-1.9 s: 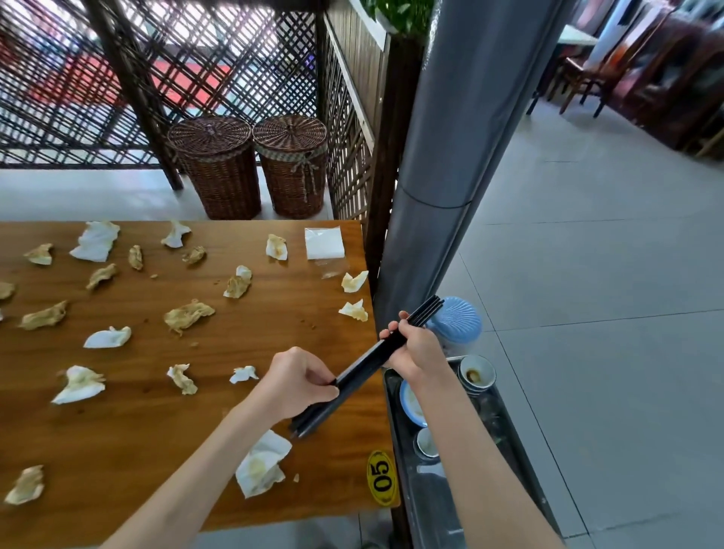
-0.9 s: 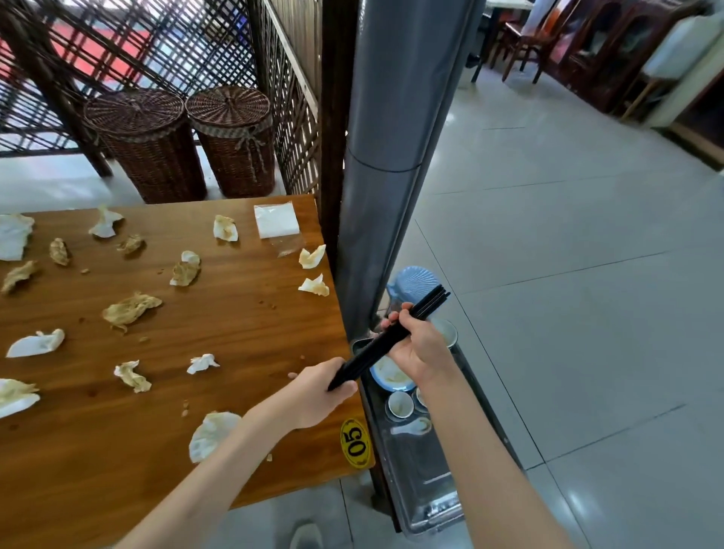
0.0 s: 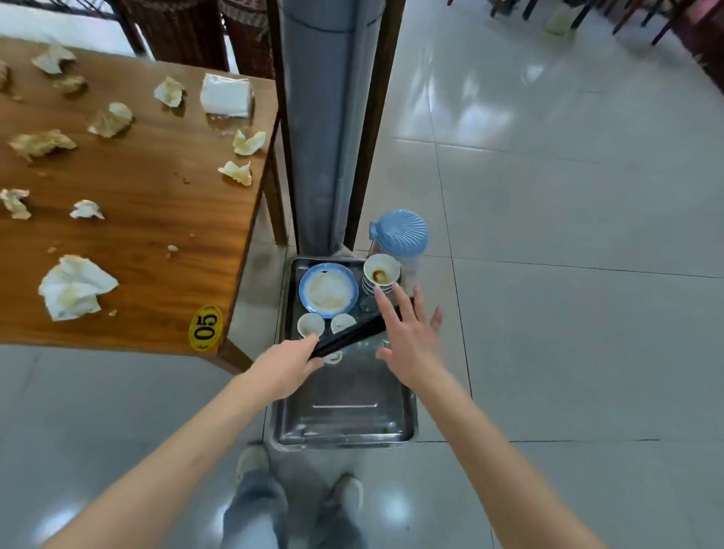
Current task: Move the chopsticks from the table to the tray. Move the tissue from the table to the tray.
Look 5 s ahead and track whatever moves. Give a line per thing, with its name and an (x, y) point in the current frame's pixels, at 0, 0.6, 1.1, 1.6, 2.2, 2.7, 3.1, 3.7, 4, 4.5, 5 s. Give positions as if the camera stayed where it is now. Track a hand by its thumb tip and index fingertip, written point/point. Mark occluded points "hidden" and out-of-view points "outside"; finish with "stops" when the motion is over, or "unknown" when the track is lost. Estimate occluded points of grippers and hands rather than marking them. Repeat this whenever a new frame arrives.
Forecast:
bundle of black chopsticks: (348, 336) (333, 384) (342, 417) (344, 436) (341, 432) (341, 432) (341, 432) (341, 432) (341, 432) hidden hidden
left hand: (323, 355)/(313, 351) (316, 390)/(312, 385) (326, 426)/(324, 411) (322, 434)/(321, 421) (315, 421)/(317, 415) (311, 393)/(310, 379) (301, 362)/(291, 323) outside outside outside outside
right hand: (378, 346)/(379, 282) (362, 384)/(360, 380) (366, 420)/(364, 411) (371, 435)/(368, 424) (369, 424)/(364, 415) (363, 395)/(366, 374) (335, 369)/(336, 314) (36, 403)/(21, 288) outside outside outside

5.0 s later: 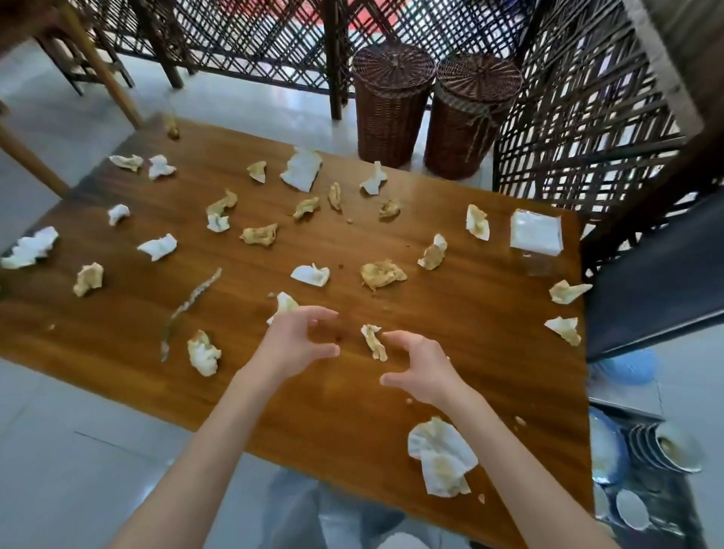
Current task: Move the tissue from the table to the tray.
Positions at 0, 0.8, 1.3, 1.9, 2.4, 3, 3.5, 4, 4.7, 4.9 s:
white tissue with yellow stain: (283, 304) (297, 321) hidden hidden hidden hidden hidden hidden hidden hidden
small twisted stained tissue: (373, 342) (365, 333) (377, 270) hidden hidden hidden hidden hidden hidden hidden
folded white tissue: (310, 274) (310, 274) (330, 282) (326, 278) (302, 285) (282, 299) (280, 302) (274, 306) (228, 355) (234, 362)
large crumpled brown tissue: (382, 274) (382, 274) (373, 273) (385, 283) (378, 309) (336, 300) (321, 313) (306, 340) (244, 381) (242, 382)
crumpled yellow and white tissue: (204, 353) (204, 353) (204, 353) (204, 353) (204, 353) (204, 353) (204, 353) (204, 353) (212, 338) (217, 344)
left hand: (342, 347)/(338, 310) (292, 322)/(302, 303) (323, 277)/(331, 262) (305, 276)/(323, 266) (287, 287)/(299, 271) (271, 302)/(279, 281) (261, 303)/(272, 287) (251, 311)/(259, 297) (217, 365)/(214, 340) (214, 371)/(222, 346)
right hand: (374, 377)/(383, 327) (367, 343)/(366, 323) (382, 271)/(380, 263) (391, 285)/(385, 279) (377, 314)/(378, 305) (339, 305)/(335, 295) (323, 319)/(321, 306) (309, 348)/(303, 340) (234, 388)/(248, 365) (248, 384)/(249, 367)

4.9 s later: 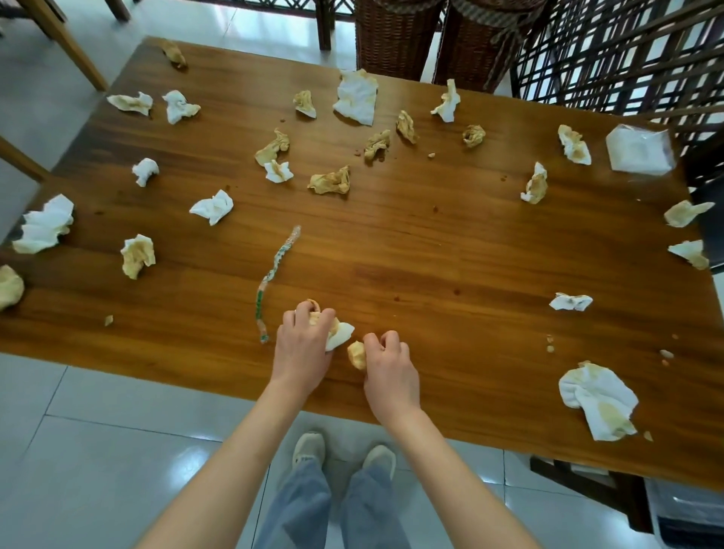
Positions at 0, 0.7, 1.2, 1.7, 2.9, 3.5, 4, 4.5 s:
folded white tissue: (338, 334) (288, 266) (282, 269) (242, 198) (297, 157) (306, 168) (315, 101) (320, 117)
large crumpled brown tissue: (358, 354) (365, 299) (340, 275) (326, 204) (361, 134) (367, 137) (391, 107) (391, 128)
long clear plastic wrapper: (269, 278) (287, 243) (275, 261) (233, 186) (300, 189) (312, 200) (313, 128) (322, 138)
twisted brown tissue: (377, 144) (377, 144) (377, 144) (377, 144) (384, 126) (397, 138) hidden hidden
long crumpled brown tissue: (271, 147) (271, 147) (271, 147) (271, 147) (281, 134) (291, 149) hidden hidden
small white stained tissue: (278, 171) (278, 171) (278, 171) (278, 171) (291, 183) hidden hidden hidden
left hand: (323, 346)/(326, 318) (280, 275)/(272, 254) (271, 266)/(269, 257) (226, 198)/(224, 188) (281, 161)/(289, 147) (308, 175)/(298, 155) (302, 109)/(307, 90) (306, 110)/(310, 104)
right hand: (371, 356)/(366, 337) (374, 309)/(372, 296) (343, 283)/(345, 271) (329, 214)/(333, 197) (363, 136)/(369, 131) (369, 143)/(375, 135) (392, 117)/(396, 103) (396, 136)/(399, 123)

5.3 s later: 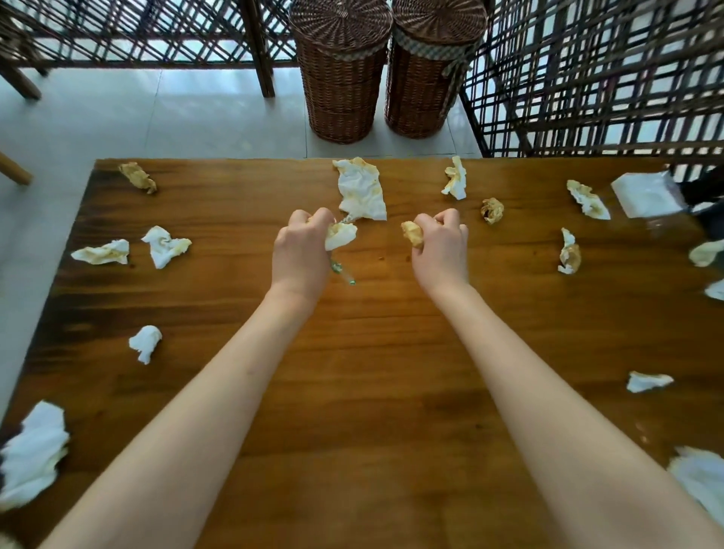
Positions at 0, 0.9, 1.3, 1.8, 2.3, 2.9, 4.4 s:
folded white tissue: (340, 234) (650, 489) outside outside outside outside outside
large crumpled brown tissue: (412, 232) outside outside outside outside outside outside
long clear plastic wrapper: (339, 269) (631, 544) outside outside outside outside hidden
left hand: (315, 244)/(326, 218) (616, 494)/(642, 462) outside outside outside outside outside
right hand: (420, 242)/(411, 226) outside outside outside outside outside outside

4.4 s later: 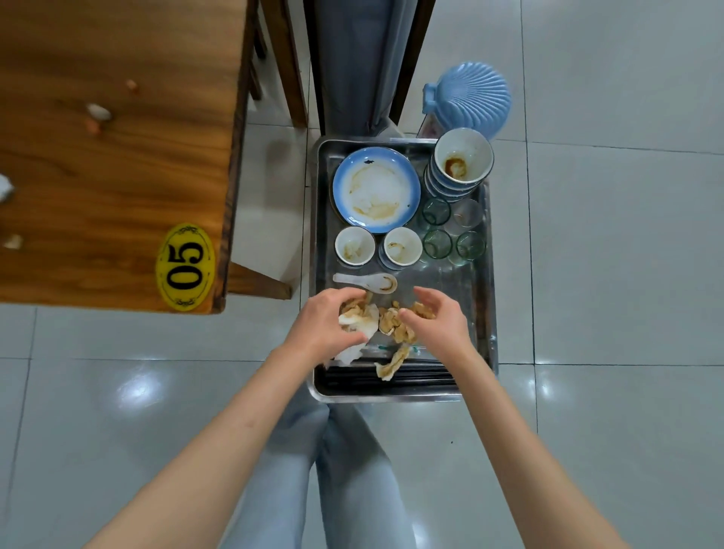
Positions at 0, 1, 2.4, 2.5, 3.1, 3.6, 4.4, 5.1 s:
left hand: (368, 336)/(365, 290) outside outside outside outside outside outside outside
right hand: (396, 308)/(412, 284) outside outside outside outside outside outside outside

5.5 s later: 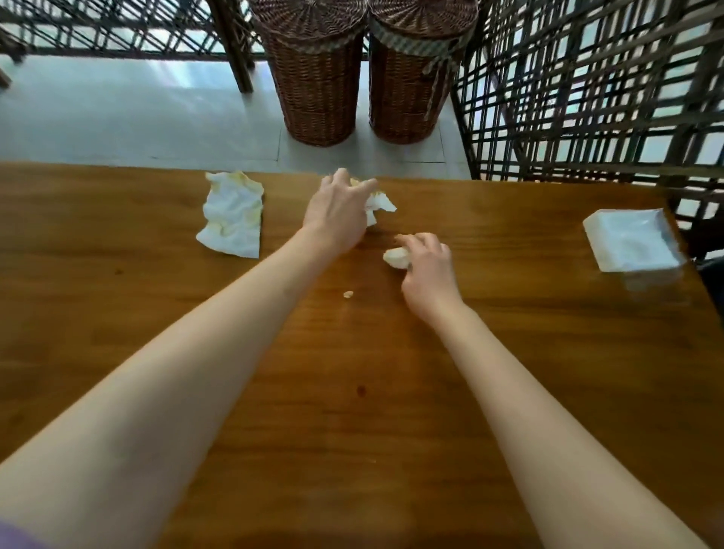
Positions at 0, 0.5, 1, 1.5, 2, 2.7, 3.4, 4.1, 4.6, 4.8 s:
large white stained tissue: (397, 258) (381, 265) (407, 269) (380, 263) (405, 290) (375, 320) (320, 317) (308, 315) (308, 312) (309, 281)
oblong white tissue with brown stain: (379, 201) (376, 217) (351, 244) (353, 283) (311, 290) (248, 291) (244, 325) (255, 325) (254, 313) hidden
twisted white tissue: (371, 213) (379, 242) (381, 253) (377, 259) hidden hidden hidden hidden hidden hidden
left hand: (355, 199)/(374, 173) (352, 221)/(361, 211) (348, 256)/(342, 230) (349, 279)/(349, 265) (303, 288)/(294, 284) (234, 294)/(243, 280) (252, 331)/(246, 316) (253, 328)/(247, 312) (243, 310)/(239, 302) (235, 243)/(227, 234)
right hand: (421, 264)/(400, 230) (405, 267)/(391, 246) (423, 282)/(413, 257) (399, 268)/(384, 249) (414, 301)/(414, 276) (392, 332)/(383, 305) (336, 327)/(327, 302) (322, 325)/(315, 298) (322, 321)/(315, 298) (322, 292)/(318, 269)

